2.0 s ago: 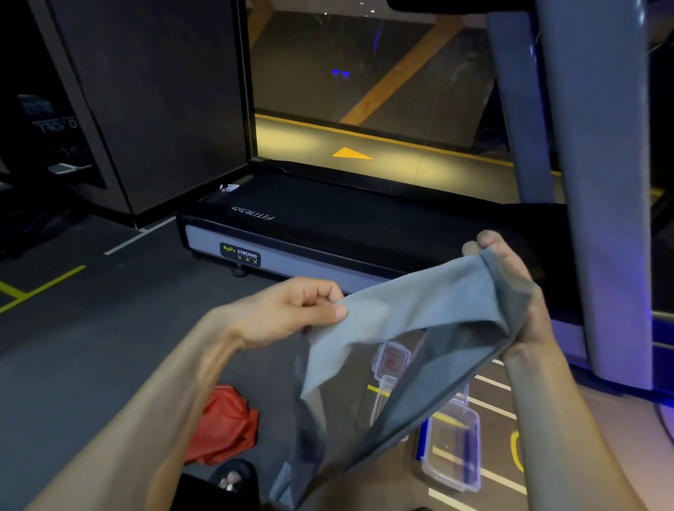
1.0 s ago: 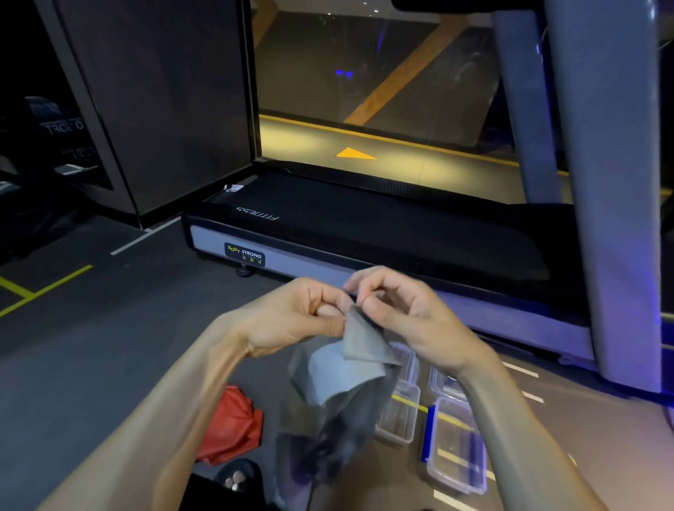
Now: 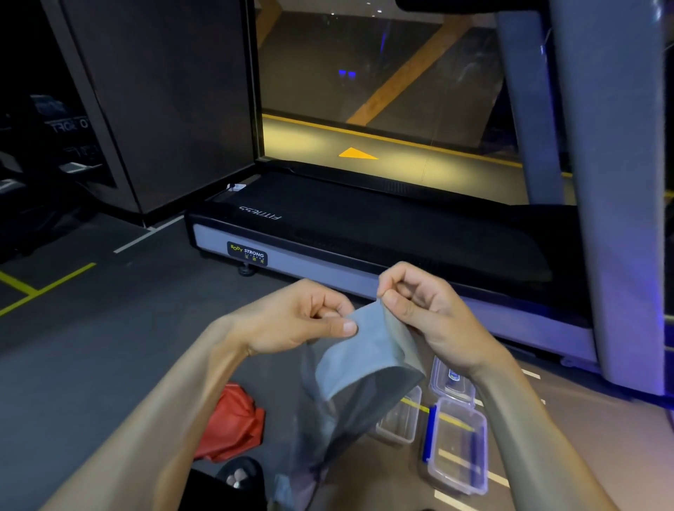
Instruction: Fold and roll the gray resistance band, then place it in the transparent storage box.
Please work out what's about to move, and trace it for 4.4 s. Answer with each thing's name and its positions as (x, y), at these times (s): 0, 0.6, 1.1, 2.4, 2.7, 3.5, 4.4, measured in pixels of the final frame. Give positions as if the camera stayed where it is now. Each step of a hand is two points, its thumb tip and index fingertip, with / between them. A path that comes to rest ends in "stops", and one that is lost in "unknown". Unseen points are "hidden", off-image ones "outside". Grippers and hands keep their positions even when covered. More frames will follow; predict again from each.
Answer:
gray resistance band: (358, 374) (371, 357) (401, 341) (389, 360) (404, 333) (371, 343) (344, 373)
left hand: (356, 328)/(347, 339) (359, 325)/(352, 342) (358, 330)/(349, 339) (360, 345)/(336, 356) (365, 336)/(358, 335) (353, 306)/(327, 311) (371, 316)/(358, 329)
right hand: (380, 296)/(382, 300) (380, 304)/(381, 308) (430, 276)/(428, 279) (415, 270)/(414, 274) (439, 268)/(437, 269) (409, 294)/(407, 299) (361, 300)/(360, 304)

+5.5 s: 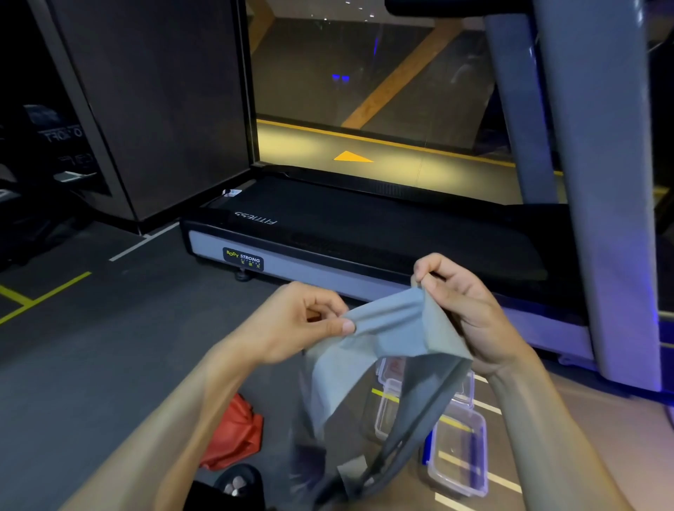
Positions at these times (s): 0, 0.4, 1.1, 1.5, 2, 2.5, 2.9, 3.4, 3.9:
gray resistance band: (400, 342) (410, 348) (411, 343) (403, 355) (401, 358) (400, 355) (399, 354) (397, 361) (402, 357)
left hand: (356, 327)/(348, 328) (357, 342)/(348, 337) (359, 319)/(348, 330) (364, 332)/(362, 328) (370, 347)/(352, 336) (364, 336)/(364, 320) (370, 338)/(366, 318) (356, 324)/(363, 321) (352, 330)/(372, 340)

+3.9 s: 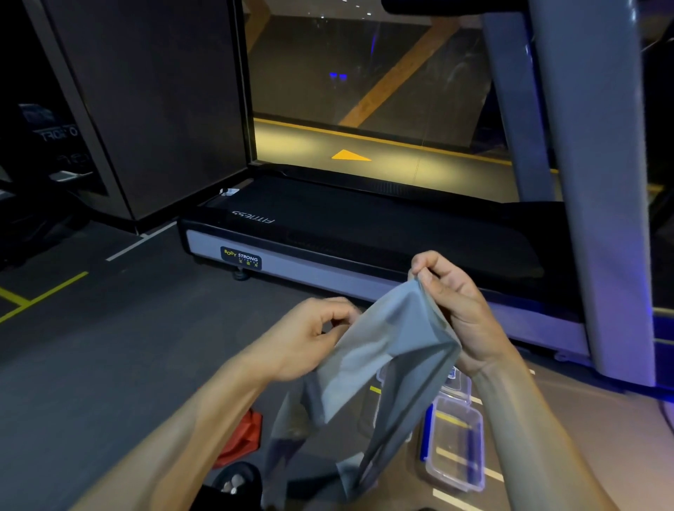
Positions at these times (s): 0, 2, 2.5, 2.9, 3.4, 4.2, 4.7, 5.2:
gray resistance band: (398, 353) (434, 328) (433, 322) (401, 346) (417, 340) (372, 342) (404, 348) (414, 339)
left hand: (349, 327)/(369, 337) (351, 358)/(350, 309) (332, 361)/(355, 329) (341, 364)/(369, 363) (352, 343)/(348, 349) (281, 332)/(273, 332) (308, 358)/(308, 363) (323, 351)/(311, 346)

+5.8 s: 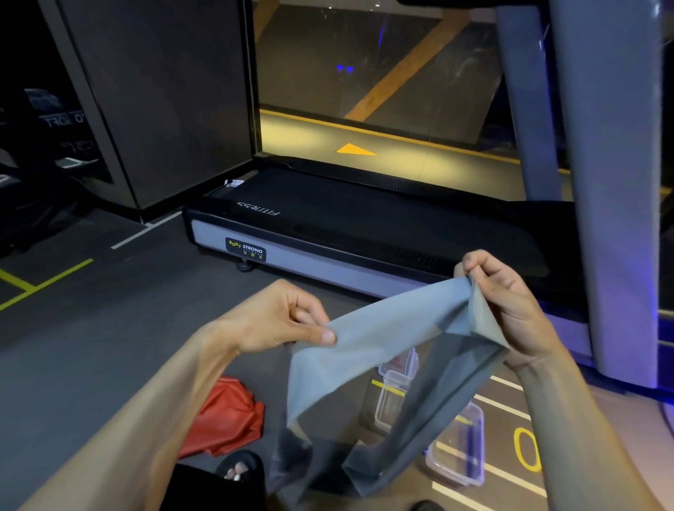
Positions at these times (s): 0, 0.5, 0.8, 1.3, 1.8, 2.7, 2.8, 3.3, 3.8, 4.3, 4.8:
gray resistance band: (432, 332) (427, 336) (410, 365) (345, 385) (390, 366) (393, 357) (386, 356) (367, 377) (387, 372) (384, 374) (398, 374)
left hand: (335, 339)/(326, 338) (331, 321)/(317, 327) (342, 289)/(333, 301) (363, 319)/(357, 330) (358, 349)/(341, 357) (351, 336)/(348, 338) (352, 331)/(351, 334) (358, 340)/(350, 344) (360, 322)/(369, 338) (357, 340)/(364, 342) (371, 344)/(383, 332)
right hand: (476, 272)/(466, 270) (461, 279)/(462, 280) (436, 283)/(433, 288) (362, 303)/(359, 308) (409, 281)/(409, 284) (407, 288)/(407, 294) (396, 297)/(393, 303) (363, 312)/(366, 318) (406, 281)/(402, 285) (385, 310)/(391, 310) (410, 278)/(410, 280)

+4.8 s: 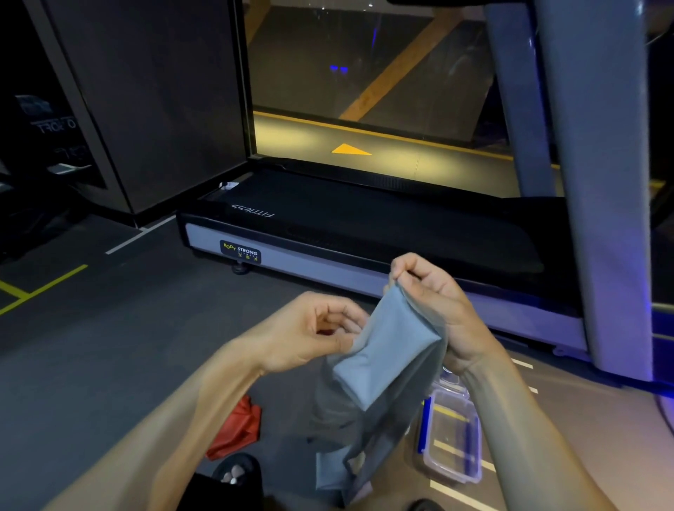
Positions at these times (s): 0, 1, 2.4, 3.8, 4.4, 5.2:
gray resistance band: (384, 374) (387, 363) (411, 337) (396, 344) (395, 357) (404, 350)
left hand: (358, 345)/(371, 332) (366, 343)/(373, 317) (340, 341)/(347, 320) (308, 354)/(344, 349) (346, 340)/(356, 339) (353, 327)/(352, 324)
right hand: (395, 278)/(395, 280) (411, 262)/(408, 265) (445, 244)/(440, 248) (419, 246)/(413, 246) (420, 249)/(419, 252) (427, 251)/(424, 254)

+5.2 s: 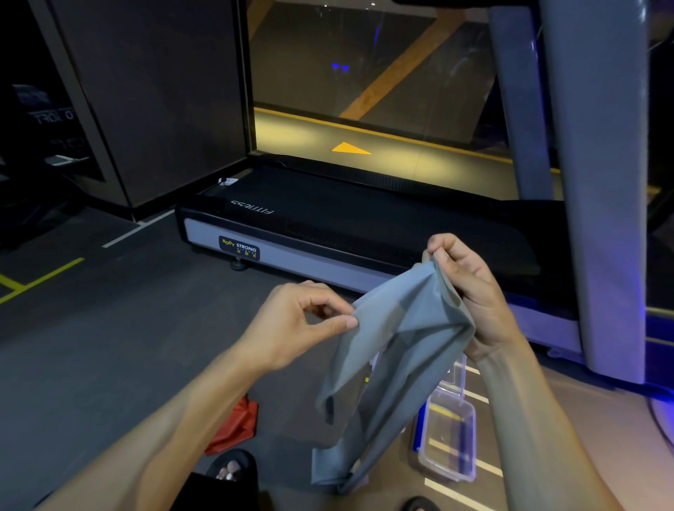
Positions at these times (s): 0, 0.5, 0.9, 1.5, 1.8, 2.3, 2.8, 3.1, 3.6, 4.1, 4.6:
gray resistance band: (405, 348) (413, 341) (410, 338) (359, 360) (344, 378) (361, 372) (399, 344) (403, 346) (407, 349) (395, 352) (357, 375)
left hand: (355, 324)/(354, 321) (351, 314)/(349, 297) (347, 315)/(345, 318) (347, 296)/(348, 306) (354, 310)/(363, 316) (347, 335)/(344, 342) (353, 333)/(350, 342) (356, 336)/(343, 343) (363, 331)/(349, 334) (345, 324)/(338, 329) (352, 335)/(338, 343)
right hand: (430, 250)/(428, 253) (440, 250)/(437, 253) (438, 258)/(435, 263) (419, 261)/(420, 261) (354, 279)/(351, 282) (366, 292)/(367, 298) (419, 263)/(416, 265) (419, 264)/(418, 270) (427, 269)/(422, 274) (408, 288)/(407, 294) (354, 311)/(356, 316)

